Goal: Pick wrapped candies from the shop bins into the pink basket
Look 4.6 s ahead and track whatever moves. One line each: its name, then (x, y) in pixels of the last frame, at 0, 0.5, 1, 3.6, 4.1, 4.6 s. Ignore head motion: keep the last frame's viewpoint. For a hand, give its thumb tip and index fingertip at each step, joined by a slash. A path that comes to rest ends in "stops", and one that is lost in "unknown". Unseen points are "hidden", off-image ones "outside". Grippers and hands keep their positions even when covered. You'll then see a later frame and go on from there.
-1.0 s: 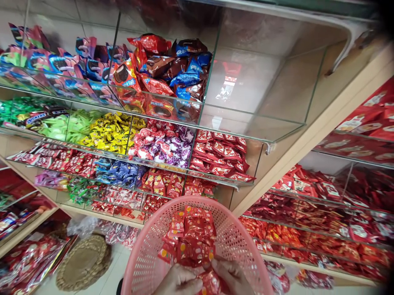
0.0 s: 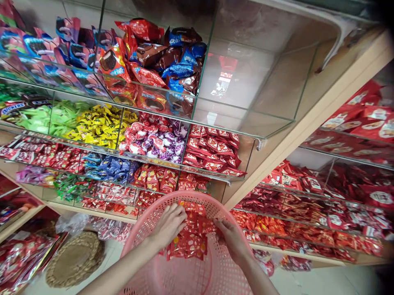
pink plastic basket: (187, 259) (187, 259) (187, 259) (184, 246) stops
red candy packets: (206, 225) (203, 224) (198, 222) hidden hidden hidden
left hand: (187, 223)/(187, 222) (186, 221)/(187, 221) (187, 222)/(188, 222) (151, 227)/(154, 225) stops
right hand: (215, 219)/(216, 226) (211, 217)/(214, 226) (204, 217)/(207, 211) unknown

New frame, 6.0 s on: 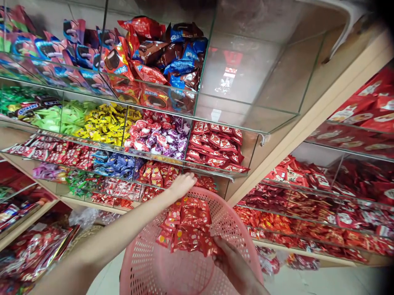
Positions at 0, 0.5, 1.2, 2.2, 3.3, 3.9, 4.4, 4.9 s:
red candy packets: (208, 246) (196, 243) (196, 240) (197, 241) (194, 237) hidden hidden hidden
left hand: (192, 183)/(195, 184) (170, 248)/(171, 252) (175, 242)/(176, 244) (175, 242)/(179, 242) (178, 240)/(182, 241) (178, 240)/(181, 239) (180, 242)/(182, 242) (178, 254)/(181, 251)
right hand: (215, 238)/(213, 240) (208, 245)/(205, 242) (209, 243)/(209, 236) (209, 244)/(212, 242) (199, 242)/(196, 241) (208, 191)/(209, 192) unknown

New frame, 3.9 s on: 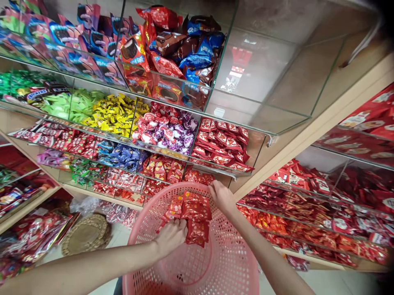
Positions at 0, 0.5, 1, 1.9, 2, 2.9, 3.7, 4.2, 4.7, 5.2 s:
red candy packets: hidden hidden (205, 180) (195, 232) (196, 241) (202, 199) (202, 198) (197, 198) (192, 197) (192, 197)
left hand: (178, 232)/(181, 232) (180, 233)/(182, 234) (178, 245)/(180, 242) (195, 238)/(190, 247) (196, 250)/(190, 260) (186, 199)/(186, 199) (182, 194)/(182, 197) (179, 201)/(181, 204) (184, 202)/(182, 203) (173, 203)/(175, 202)

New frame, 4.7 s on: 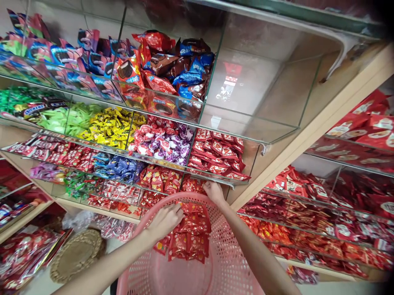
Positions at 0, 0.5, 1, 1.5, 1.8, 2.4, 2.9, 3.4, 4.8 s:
red candy packets: hidden (189, 185) (197, 185) (202, 198) (202, 225) (201, 247) (200, 247) (198, 247) (197, 245)
left hand: (182, 215)/(181, 216) (170, 216)/(173, 215) (170, 218)/(174, 216) (194, 213)/(198, 197) (195, 237)/(199, 221) (184, 257)/(192, 245) (183, 250)/(191, 243) (179, 247)/(186, 247) (185, 246)/(191, 243)
right hand: (204, 184)/(205, 190) (188, 188)/(189, 182) (202, 181)/(201, 179) (208, 199)/(208, 196) (202, 226)/(204, 221) (208, 252)/(210, 249) (207, 250)/(209, 249) (205, 248)/(206, 244) (201, 239)/(207, 248)

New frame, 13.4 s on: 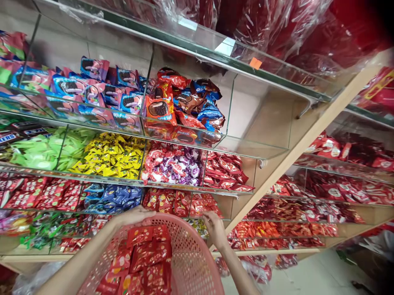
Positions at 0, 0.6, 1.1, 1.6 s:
pink plastic basket: (157, 266) (153, 273) (151, 288) (145, 291)
small red candy packet: (206, 210) (202, 212) (179, 236) (160, 251)
right hand: (204, 216)/(200, 213) (203, 212)/(203, 213) (188, 231)/(191, 237) (166, 245)/(172, 251)

